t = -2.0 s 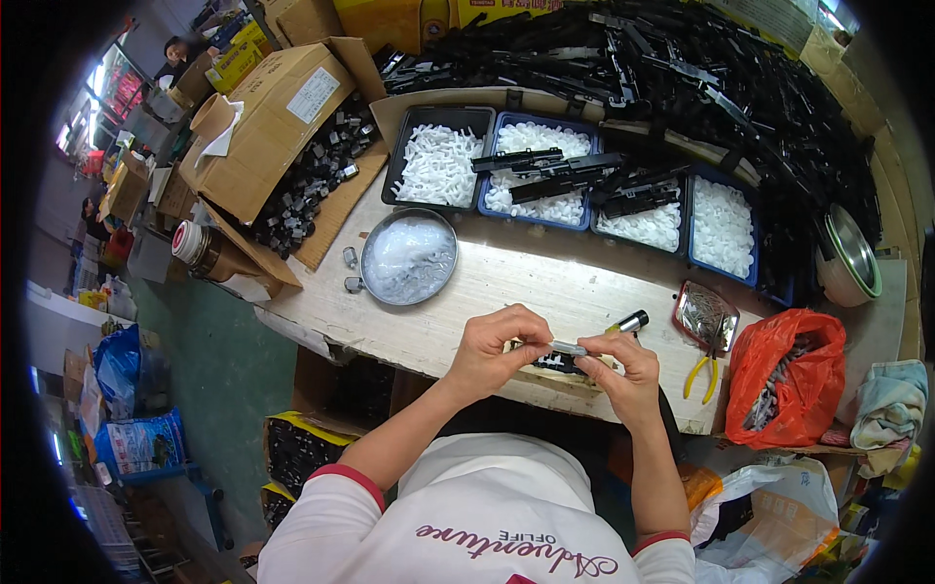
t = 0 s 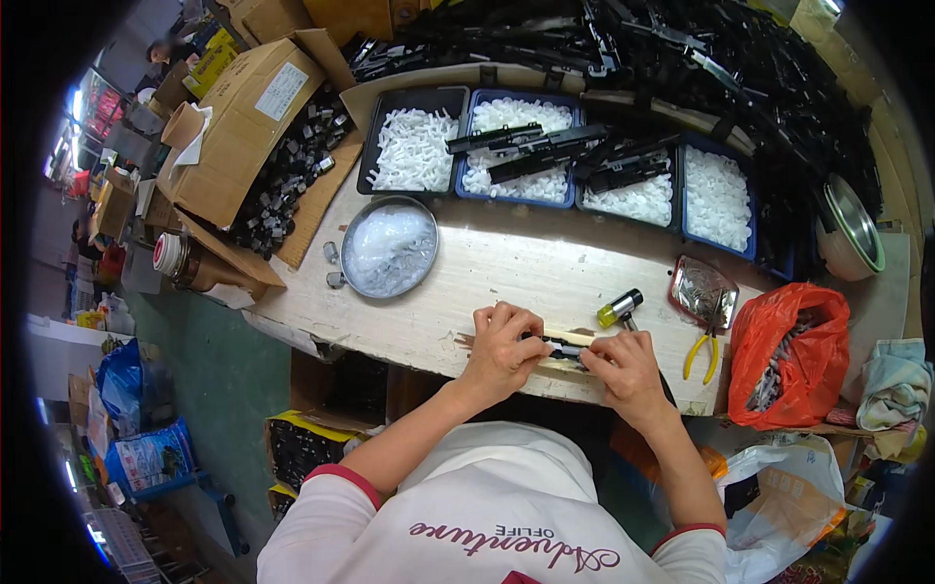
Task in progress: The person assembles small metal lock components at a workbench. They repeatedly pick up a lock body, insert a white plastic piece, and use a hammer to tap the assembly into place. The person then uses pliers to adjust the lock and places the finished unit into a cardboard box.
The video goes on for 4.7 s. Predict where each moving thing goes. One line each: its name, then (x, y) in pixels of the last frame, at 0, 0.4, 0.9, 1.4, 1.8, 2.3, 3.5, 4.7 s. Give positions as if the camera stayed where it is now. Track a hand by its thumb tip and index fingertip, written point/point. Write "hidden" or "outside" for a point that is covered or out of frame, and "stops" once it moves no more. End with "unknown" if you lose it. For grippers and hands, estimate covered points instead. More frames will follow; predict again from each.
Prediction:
yellow-faced hammer with black grip: (643, 347) (643, 347) (643, 347) (643, 347) (643, 347) (643, 347) (649, 345) (581, 358)
long black lock cover: hidden hidden hidden hidden (711, 55) (598, 312) (561, 345) (542, 344)
left hand: (540, 357)/(547, 352) (543, 357)/(550, 353) (542, 357)/(548, 353) (540, 363)/(551, 350) (539, 366)/(550, 352) (518, 363)/(522, 329) (507, 358)/(553, 349) (512, 349)/(521, 297)
right hand: (599, 368)/(590, 356) (606, 370)/(592, 359) (607, 290)/(601, 284) (705, 112)/(702, 101) (708, 71)/(711, 51) (602, 329)/(604, 299) (644, 351)/(648, 334) (573, 346)/(585, 350)

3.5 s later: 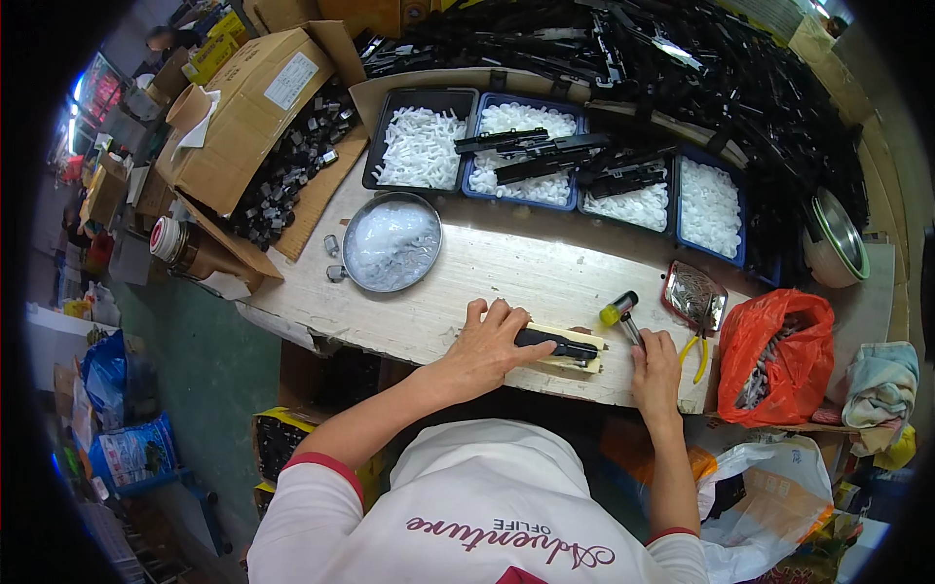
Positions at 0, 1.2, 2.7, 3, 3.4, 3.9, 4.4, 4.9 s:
yellow-faced hammer with black grip: (641, 346) (581, 353) (654, 376) stops
yellow-handled pliers: (698, 346) (698, 346) (601, 366) (564, 371) (541, 386) (673, 348) (699, 357) (699, 357)
long black lock body: (558, 350) (558, 350) (509, 333) (500, 351) (467, 393) hidden hidden hidden
long black lock cover: (557, 345) (540, 343) (509, 331) (501, 348) (469, 392) hidden hidden hidden
small gray metal latch block: (336, 273) (336, 273) (336, 273) (336, 273) (336, 273) (336, 273) (334, 270) (308, 285)
left hand: (503, 357)/(549, 348) (509, 348)/(521, 296) (524, 334)/(532, 320) (526, 352)/(526, 326) (497, 359)/(509, 368) (358, 368)/(348, 344) (339, 282)/(335, 266) (318, 293)/(311, 279)
right hand: (635, 352)/(640, 336) (571, 344)/(582, 349) (591, 377)/(603, 371) (552, 386)/(568, 374) (543, 400)/(558, 389) (660, 342)/(669, 342) (655, 278)/(656, 269) (576, 155)/(560, 143)

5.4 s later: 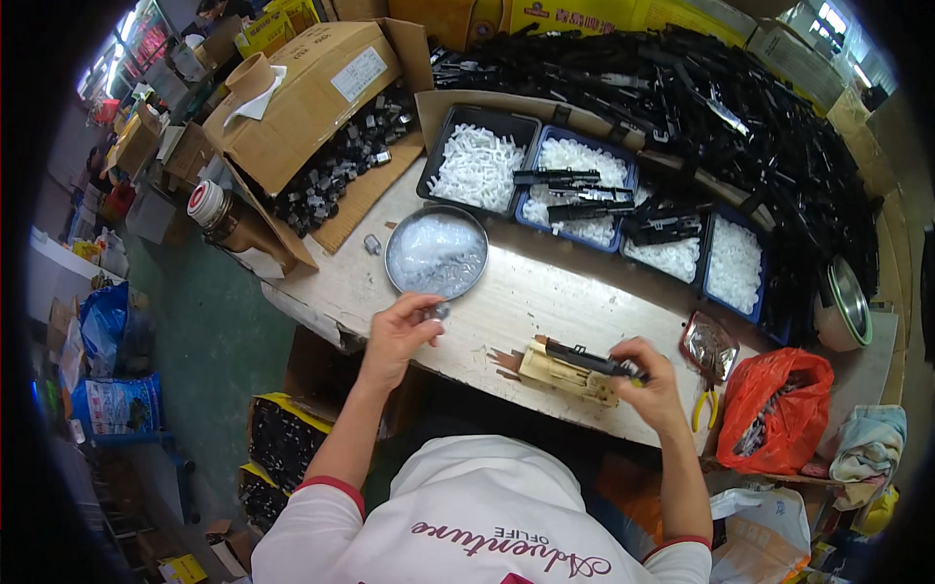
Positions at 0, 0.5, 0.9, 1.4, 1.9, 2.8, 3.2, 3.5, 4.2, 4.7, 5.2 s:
long black lock body: (592, 361) (552, 367) (556, 367) (562, 371) stops
small gray metal latch block: (438, 310) (510, 357) (535, 360) (547, 363) stops
small white plastic gear: hidden hidden hidden hidden hidden (555, 260) (583, 368) (582, 370) (570, 362) (556, 367) hidden
left hand: (437, 328)/(439, 302) (508, 369)/(513, 347) (526, 369)/(536, 351) (538, 364)/(538, 354) (547, 318)/(545, 307) (548, 263)/(555, 255) (577, 373)/(588, 353) (576, 373)/(589, 351) (566, 369)/(572, 355) (538, 363)/(553, 345) (546, 365)/(552, 351)
right hand: (618, 381)/(618, 356) (568, 398)/(563, 368) (567, 378)/(566, 354) (572, 380)/(573, 362) (664, 349)/(667, 338) (691, 341)/(692, 340) (598, 368)/(598, 367) (595, 367)/(595, 367) (572, 366)/(579, 363) (567, 368)/(568, 365) (571, 375)/(562, 362)

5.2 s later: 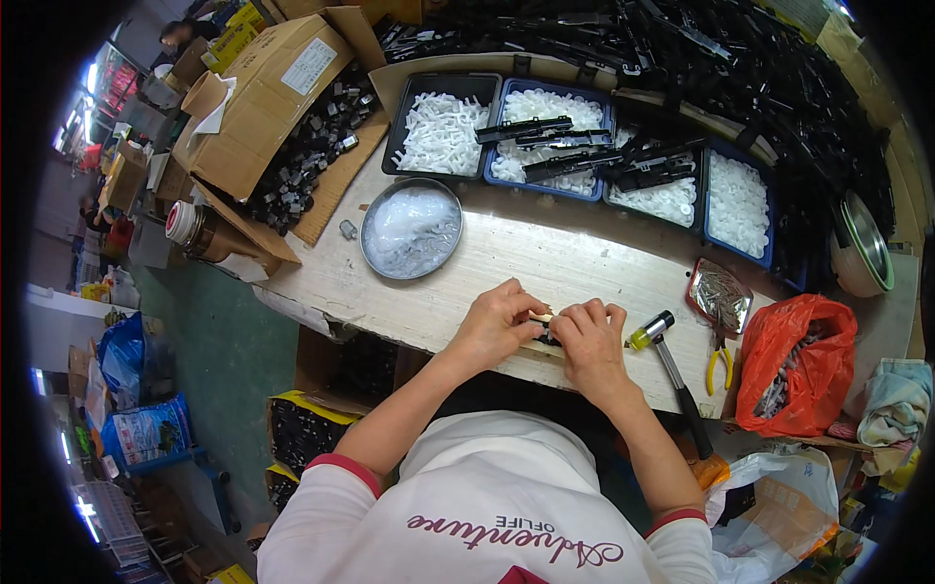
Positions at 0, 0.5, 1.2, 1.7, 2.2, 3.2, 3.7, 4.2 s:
small white plastic gear: hidden hidden hidden (652, 211) (594, 327) (556, 336) (544, 337) (533, 337)
left hand: (539, 331)/(544, 315) (571, 304)/(569, 288) (651, 200)/(643, 197) (654, 216)/(656, 214) (588, 324)/(596, 317) (550, 350)/(559, 326) (550, 348)/(557, 330) (704, 237)/(707, 226)
right hand: (568, 339)/(555, 326) (698, 290)/(699, 282) (709, 288)/(711, 287) (706, 283)/(703, 279) (621, 311)/(612, 310) (573, 348)/(572, 341) (592, 344)/(585, 334) (701, 303)/(708, 296)

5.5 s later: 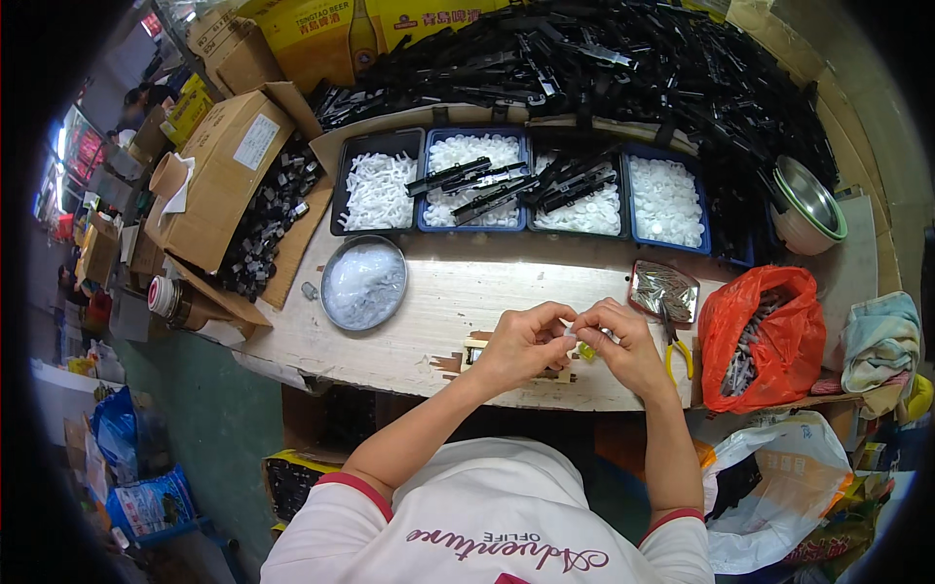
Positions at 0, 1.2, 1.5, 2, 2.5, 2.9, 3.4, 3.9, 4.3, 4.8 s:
small white plastic gear: (570, 334) (525, 351) (520, 343) (524, 358) (519, 359) stops
thin white plastic rod: hidden hidden hidden hidden hidden hidden hidden hidden (373, 178) (387, 273)
left hand: (571, 339)/(576, 327) (516, 350)/(535, 344) (504, 335)/(536, 337) (500, 353)/(503, 339) (509, 370)/(508, 364) (514, 367)/(514, 358) (514, 363)/(515, 353) (406, 173)/(400, 166) (377, 181)/(381, 175) (387, 273)/(389, 271)
right hand: (580, 335)/(579, 334) (536, 356)/(526, 341) (538, 353)/(536, 338) (538, 364)/(538, 358) (528, 366)/(526, 362) (571, 345)/(569, 340) (763, 332)/(775, 312) (757, 310)/(771, 292) (760, 313)/(765, 296) (769, 303)/(775, 295)

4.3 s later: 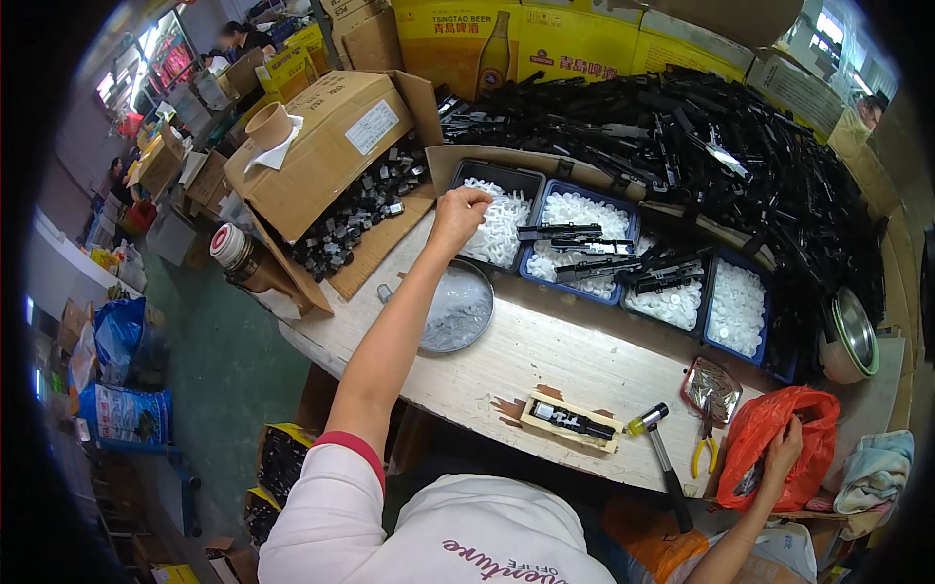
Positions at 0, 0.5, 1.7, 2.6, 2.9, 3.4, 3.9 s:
gray cylindrical lock insert: hidden hidden (573, 402) (576, 411) (610, 430) (596, 427) (594, 426)
thin white plastic rod: (481, 203) (473, 301) (538, 379) (563, 405) (594, 420) (583, 420) (581, 419)
left hand: (484, 208)/(489, 203) (472, 302)/(474, 300) (533, 372)/(538, 365) (564, 396)/(568, 394) (565, 423)/(574, 400) (568, 430)/(575, 404) (569, 430)/(575, 410)
right hand: (783, 426)/(792, 411) (794, 418)/(801, 412) (574, 416)/(583, 402) (589, 427)/(588, 412) (618, 441)/(625, 425) (608, 437)/(610, 423) (606, 435)/(608, 422)

